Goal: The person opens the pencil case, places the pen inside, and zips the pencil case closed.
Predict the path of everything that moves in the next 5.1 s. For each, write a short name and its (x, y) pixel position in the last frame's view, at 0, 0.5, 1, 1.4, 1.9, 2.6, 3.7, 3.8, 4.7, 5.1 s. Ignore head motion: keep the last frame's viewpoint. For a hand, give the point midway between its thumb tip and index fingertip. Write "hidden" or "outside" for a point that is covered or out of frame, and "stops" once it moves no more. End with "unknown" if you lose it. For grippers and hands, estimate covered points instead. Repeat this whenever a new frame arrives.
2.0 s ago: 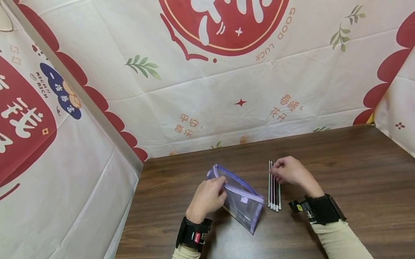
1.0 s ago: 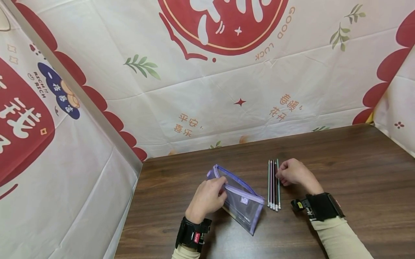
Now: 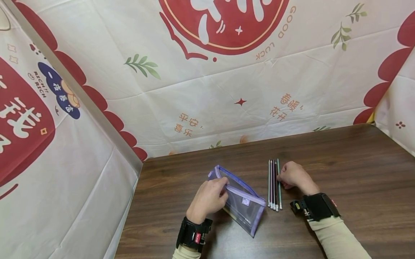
teal striped pencil: (279, 184) (280, 184) (281, 183) (282, 182) (281, 180) (277, 174) (271, 166) (270, 166) (260, 170) (252, 177)
right hand: (287, 179) (288, 180) (287, 179) (287, 178) (286, 176) (283, 170) (279, 162) (278, 162) (267, 167) (259, 176)

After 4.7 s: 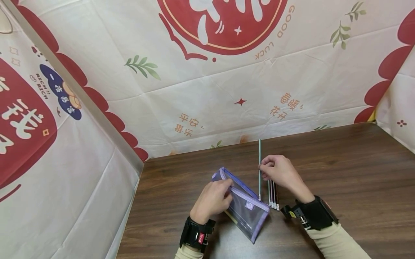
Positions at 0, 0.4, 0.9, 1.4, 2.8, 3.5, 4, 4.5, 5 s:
teal striped pencil: (260, 170) (252, 177) (248, 183) (245, 187) hidden hidden hidden hidden hidden
right hand: (267, 166) (259, 175) (255, 181) (252, 185) (249, 194) (257, 181) (273, 175) (279, 176) (281, 177)

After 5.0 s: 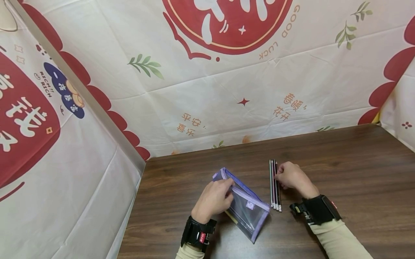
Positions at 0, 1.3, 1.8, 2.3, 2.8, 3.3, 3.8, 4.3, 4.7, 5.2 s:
red striped pencil: (279, 187) (281, 186) (284, 185) (282, 179) (280, 178) (278, 178) (275, 177) (272, 175) stops
right hand: (283, 178) (287, 180) (288, 179) (287, 174) (283, 171) (281, 170) (279, 170) (277, 168) stops

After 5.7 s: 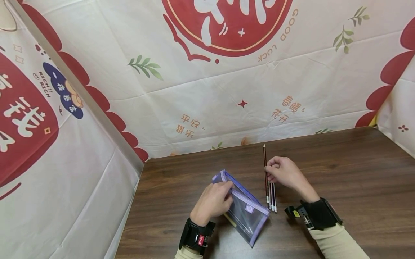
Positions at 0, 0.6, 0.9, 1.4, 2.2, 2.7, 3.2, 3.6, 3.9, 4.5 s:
red striped pencil: (266, 174) (264, 174) (260, 176) (255, 177) (245, 190) (241, 193) (240, 194) (239, 196) hidden hidden
right hand: (273, 167) (270, 168) (267, 170) (261, 172) (252, 187) (249, 192) (249, 193) (249, 195) (248, 195) (258, 182)

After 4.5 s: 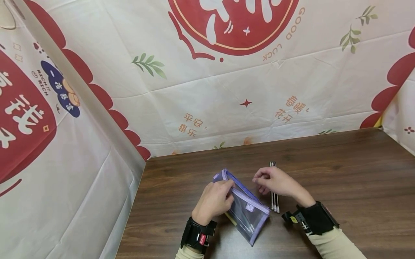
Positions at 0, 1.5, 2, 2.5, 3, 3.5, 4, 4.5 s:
dark purple striped pencil: (278, 199) (278, 199) (278, 199) (278, 199) (277, 186) (279, 186) (280, 184) (279, 179)
right hand: (261, 182) (285, 181) (285, 183) (284, 183) (283, 184) (283, 183) (285, 181) (285, 177)

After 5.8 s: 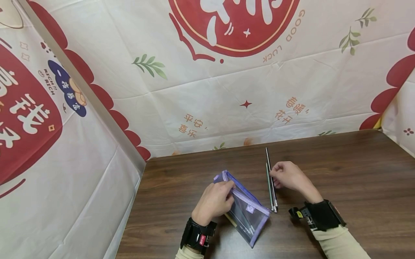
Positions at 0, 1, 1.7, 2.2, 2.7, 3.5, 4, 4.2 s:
dark purple striped pencil: (272, 177) (269, 175) (268, 172) (264, 173) (262, 174) (254, 180) (249, 186) (248, 189)
right hand: (278, 174) (276, 171) (275, 170) (272, 170) (269, 172) (261, 179) (256, 187) (255, 189)

